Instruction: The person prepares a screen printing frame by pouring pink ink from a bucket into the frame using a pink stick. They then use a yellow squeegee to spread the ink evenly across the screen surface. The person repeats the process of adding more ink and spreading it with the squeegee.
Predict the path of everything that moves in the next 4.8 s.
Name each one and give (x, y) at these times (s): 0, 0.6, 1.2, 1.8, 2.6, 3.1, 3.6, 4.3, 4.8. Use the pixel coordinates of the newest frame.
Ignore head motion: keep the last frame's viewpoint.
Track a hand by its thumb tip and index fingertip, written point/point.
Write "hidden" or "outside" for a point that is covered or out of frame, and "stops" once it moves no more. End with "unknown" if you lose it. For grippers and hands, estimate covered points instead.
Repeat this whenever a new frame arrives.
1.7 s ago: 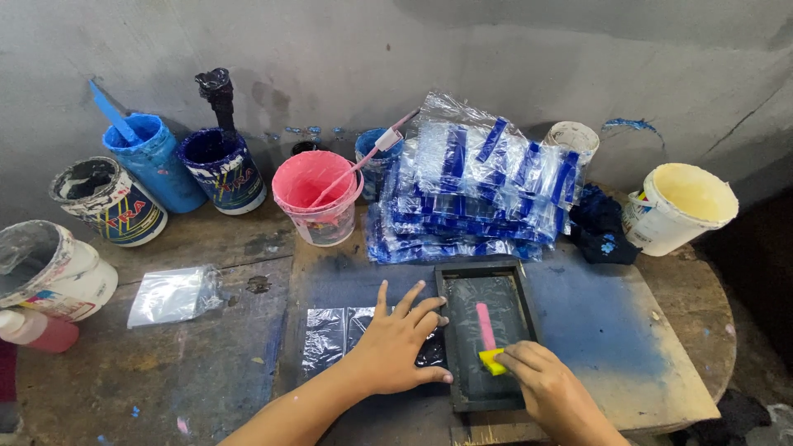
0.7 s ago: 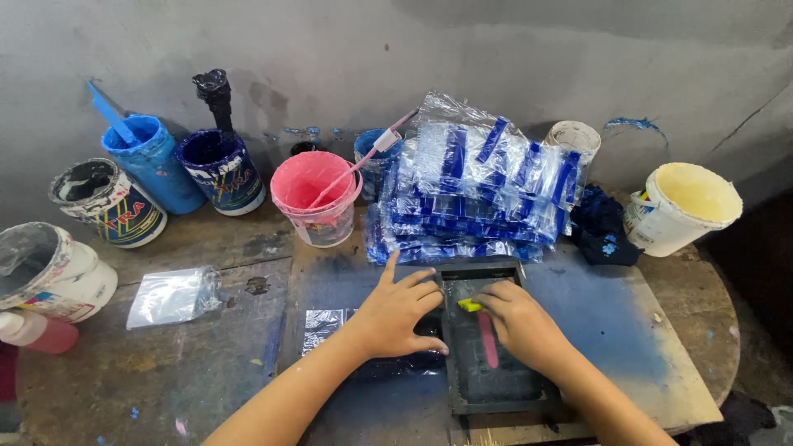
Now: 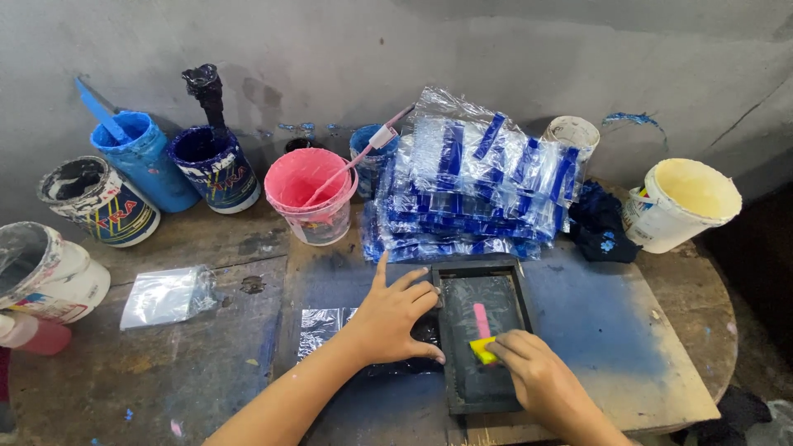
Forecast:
yellow squeegee: (484, 349) (489, 347) (496, 291) (481, 299) (493, 357) (485, 295) (477, 303) (489, 342) (490, 315)
left hand: (446, 362)/(436, 302) (446, 363)/(437, 306) (441, 349)/(430, 298) (443, 350)/(430, 300) (444, 349)/(434, 296) (440, 345)/(430, 299) (442, 345)/(430, 298) (445, 347)/(430, 299) (448, 345)/(421, 276)
right hand: (510, 362)/(488, 345) (511, 355)/(493, 337) (517, 299)/(501, 285) (499, 306)/(485, 293) (523, 374)/(498, 352) (505, 301)/(493, 288) (499, 311)/(482, 297) (519, 353)/(494, 338) (505, 321)/(493, 310)

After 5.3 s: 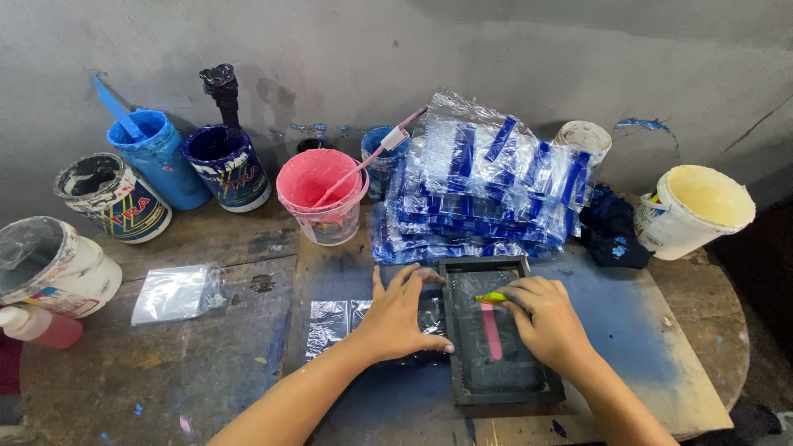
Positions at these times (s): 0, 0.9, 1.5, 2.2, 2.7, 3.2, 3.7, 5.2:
yellow squeegee: (492, 297) (488, 300) (494, 340) (500, 343) (481, 307) (496, 356) (500, 369) (514, 389)
left hand: (457, 349)/(437, 280) (454, 349)/(451, 305) (455, 350)/(453, 304) (455, 349)/(453, 305) (455, 350)/(452, 305) (454, 348)/(453, 302) (455, 347)/(453, 303) (411, 321)/(414, 289)
right hand: (511, 304)/(495, 292) (506, 307)/(493, 294) (523, 348)/(496, 333) (523, 348)/(505, 336) (504, 316)/(487, 302) (528, 369)/(502, 350) (531, 387)/(508, 367) (550, 333)/(548, 314)

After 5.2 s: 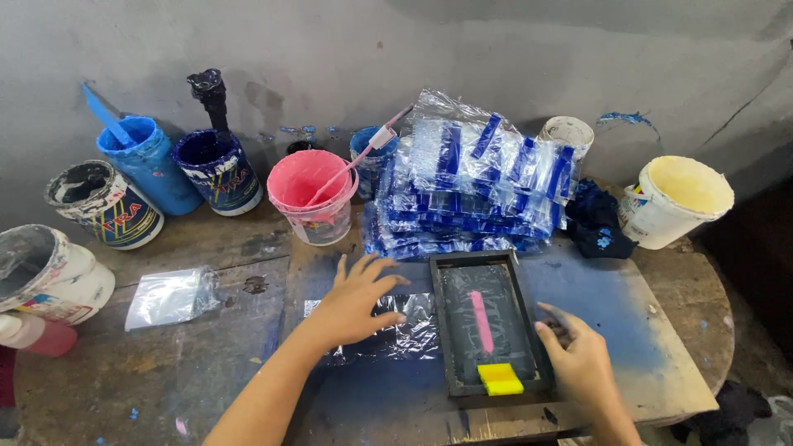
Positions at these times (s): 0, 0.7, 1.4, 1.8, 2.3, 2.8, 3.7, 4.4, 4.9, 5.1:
dark screen printing frame: (486, 325) (486, 325) (489, 325) (493, 324) (536, 314) (523, 314) (424, 331) (430, 331) stops
left hand: (403, 318)/(406, 287) (345, 326)/(340, 317) (323, 329)/(321, 320) (322, 329)/(321, 320) (319, 330)/(317, 321) (320, 325)/(317, 319) (370, 302)/(367, 260) (377, 300)/(376, 263) stops
right hand: (540, 325)/(538, 307) (527, 307)/(531, 300) (527, 308)/(531, 303) (530, 306)/(533, 298) (575, 303)/(576, 294) (565, 303)/(569, 294) (460, 284)/(460, 254) (477, 264)/(462, 251) stops

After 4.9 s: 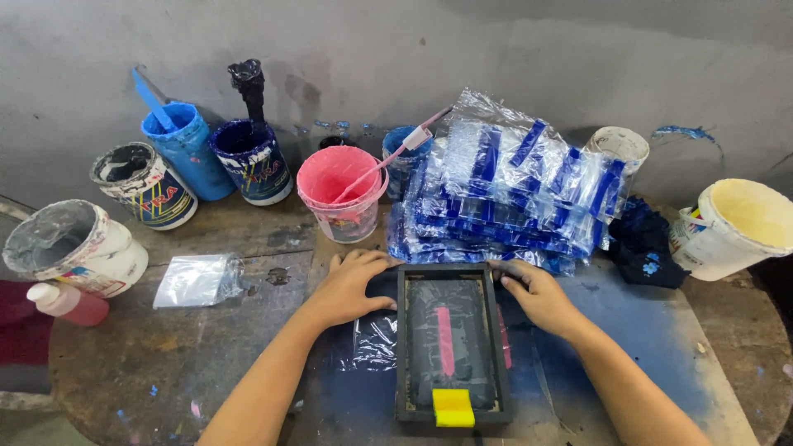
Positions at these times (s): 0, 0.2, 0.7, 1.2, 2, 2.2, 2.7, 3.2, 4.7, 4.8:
small white folded paper: (416, 138) (416, 138) (416, 138) (416, 138) (416, 138) (416, 138) (416, 138) (416, 138) (406, 151) (413, 154)
left hand: (398, 305)/(399, 266) (397, 300)/(396, 267) (397, 300)/(396, 266) (397, 302)/(399, 264) (380, 303)/(382, 264) (380, 307)/(382, 267) (307, 216)/(303, 218) (356, 235)/(316, 193) stops
right hand: (504, 278)/(490, 264) (502, 277)/(490, 262) (500, 279)/(489, 264) (496, 283)/(490, 263) (504, 300)/(500, 291) (503, 302)/(499, 291) (502, 259)/(493, 245) (440, 158)/(443, 144) (423, 152)/(426, 150) (433, 158)/(437, 156)

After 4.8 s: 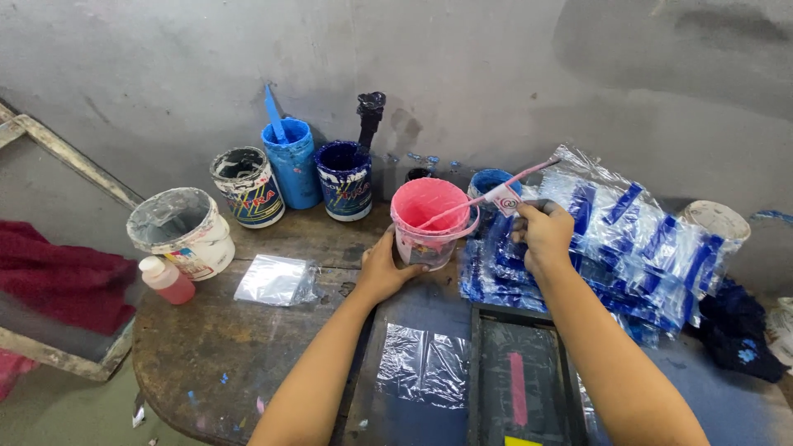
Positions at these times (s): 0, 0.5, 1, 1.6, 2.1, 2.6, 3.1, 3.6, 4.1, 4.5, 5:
pink ink bucket: (430, 223) (432, 226) (432, 230) (428, 230) (450, 245) (452, 251) (451, 253) (451, 254) (449, 264) stops
pink stirring stick: (487, 196) (487, 196) (487, 196) (487, 196) (510, 243) (513, 256) (513, 256) (522, 258) (520, 278) (520, 278) (536, 281)
small white folded paper: (503, 199) (608, 289) (764, 375) (736, 369) (704, 363) stops
left hand: (431, 268)/(399, 223) (429, 271)/(399, 225) (428, 273)/(403, 236) (427, 275)/(397, 230) (437, 280)/(408, 225) (435, 280)/(413, 225) stops
right hand: (519, 206)/(521, 206) (619, 280)/(618, 273) (775, 381)/(769, 371) (615, 293)/(609, 282) (532, 255)/(530, 234) (537, 259)/(530, 245) (552, 255)/(542, 245) (555, 258)/(541, 252) (546, 271)/(531, 277) (539, 277)/(524, 283) (549, 275)/(536, 283)

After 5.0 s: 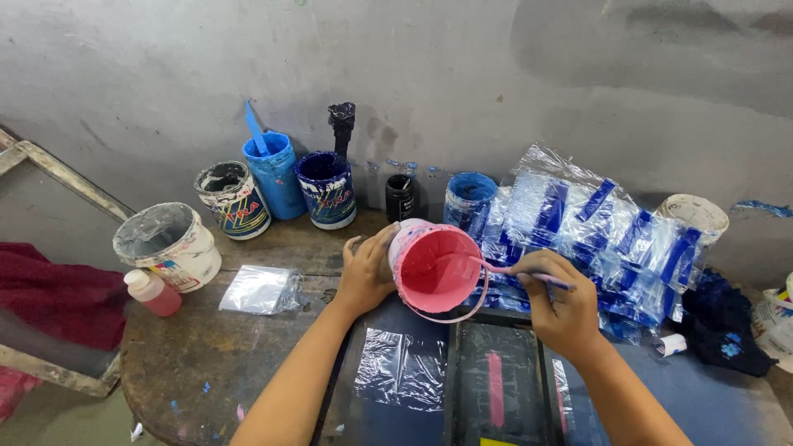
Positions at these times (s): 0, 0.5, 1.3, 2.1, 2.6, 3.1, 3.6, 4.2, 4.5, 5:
pink stirring stick: (506, 270) (515, 259) (555, 241) (565, 243) (621, 257) (593, 279) (587, 279) (580, 281) (592, 279) (619, 274)
right hand: (521, 265)/(508, 273) (547, 246)/(531, 255) (616, 230)/(602, 233) (630, 221)/(614, 227) (689, 221)/(675, 231) (634, 230)/(624, 244) (626, 230)/(613, 244) (616, 232)/(606, 245) (631, 230)/(620, 243) (663, 227)/(652, 238)

